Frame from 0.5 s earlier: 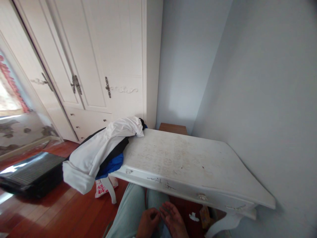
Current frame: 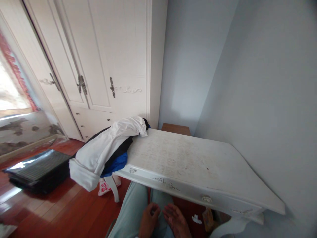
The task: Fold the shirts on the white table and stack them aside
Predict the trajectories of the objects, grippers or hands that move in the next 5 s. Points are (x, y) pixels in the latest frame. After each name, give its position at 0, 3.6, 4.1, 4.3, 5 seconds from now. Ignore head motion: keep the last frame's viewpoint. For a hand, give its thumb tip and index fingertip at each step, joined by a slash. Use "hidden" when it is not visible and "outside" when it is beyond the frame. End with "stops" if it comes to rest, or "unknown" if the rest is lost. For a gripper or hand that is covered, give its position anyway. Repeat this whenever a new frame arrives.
white T-shirt with red leaf logo: (105, 144) (179, 168) (176, 166) (174, 165) (183, 161)
left hand: (162, 206)/(159, 212) (150, 136)/(149, 136) (157, 154)/(158, 151) (155, 151)/(158, 152) (159, 156)/(157, 152)
right hand: (171, 217)/(169, 206) (203, 159)/(203, 161) (172, 183)/(165, 176) (171, 174)/(171, 177) (194, 146)/(197, 145)

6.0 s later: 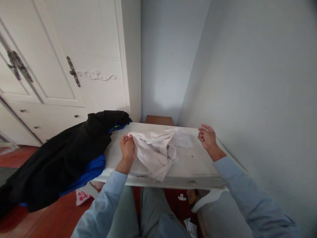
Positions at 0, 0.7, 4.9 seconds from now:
white T-shirt with red leaf logo: (158, 149) (156, 151) (174, 165)
left hand: (132, 135)/(130, 136) (150, 164)/(149, 155) (127, 189)/(131, 188)
right hand: (198, 130)/(202, 126) (153, 160)/(157, 151) unknown

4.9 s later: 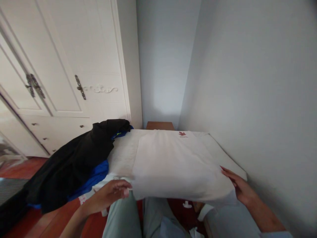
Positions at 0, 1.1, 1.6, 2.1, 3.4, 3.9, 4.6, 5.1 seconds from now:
left hand: (128, 190)/(132, 190) (156, 136)/(155, 136) (139, 131)/(139, 131) (140, 130)/(140, 132) (131, 134)/(131, 136) (129, 125)/(125, 127) (117, 144)/(117, 142) (121, 136)/(120, 133)

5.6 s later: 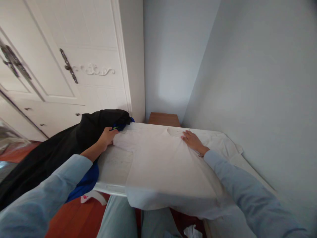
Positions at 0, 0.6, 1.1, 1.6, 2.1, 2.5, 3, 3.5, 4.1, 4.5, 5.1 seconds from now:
white T-shirt with red leaf logo: (172, 172) (174, 172) (173, 172) (172, 172) (172, 172) (171, 172) (172, 172) (170, 172) (169, 170) (169, 169) (167, 168)
left hand: (118, 131)/(113, 128) (126, 143)/(122, 132) (114, 145)/(115, 144) (112, 138)/(111, 136) (109, 141)/(110, 137) (140, 140)/(140, 134) (139, 137)/(139, 130) (143, 132)/(141, 128) (154, 134)/(153, 128) (155, 131)/(154, 125) (155, 131)/(153, 125)
right hand: (182, 137)/(182, 133) (182, 137)/(182, 133) (182, 137)/(182, 133) (182, 137)/(182, 133) (182, 137)/(182, 134) (182, 137)/(182, 133) (204, 142)/(206, 136) (225, 150)/(228, 148) (207, 139)/(208, 136) (197, 142)/(197, 135) (200, 146)/(199, 140)

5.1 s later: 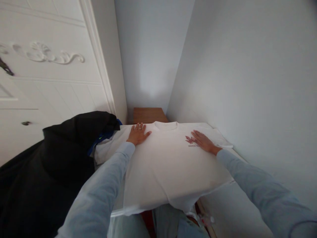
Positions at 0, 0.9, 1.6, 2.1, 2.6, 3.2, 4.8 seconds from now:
white T-shirt with red leaf logo: (167, 167) (174, 167) (175, 169) (183, 179) (179, 176) (180, 179) (179, 182)
left hand: (150, 132)/(145, 125) (147, 130)/(142, 125) (152, 169)/(146, 158) (127, 224)/(124, 217) (145, 218)/(139, 216) outside/(133, 235) outside
right hand: (193, 139)/(190, 134) (191, 139)/(189, 133) (190, 138)/(188, 133) (239, 173)/(234, 169) (215, 198)/(210, 190) (230, 224)/(218, 211) (224, 215)/(221, 212)

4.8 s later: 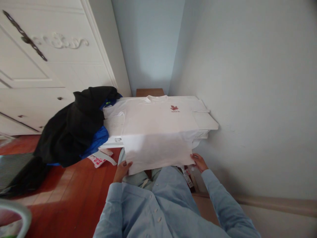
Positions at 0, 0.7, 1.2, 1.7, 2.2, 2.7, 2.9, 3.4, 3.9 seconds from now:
left hand: (133, 161)/(131, 163) (133, 164)/(133, 166) (132, 163)/(129, 168) (153, 123)/(153, 123) (165, 114)/(164, 111) stops
right hand: (190, 155)/(190, 155) (188, 159)/(188, 158) (187, 158)/(185, 155) (203, 112)/(204, 111) unknown

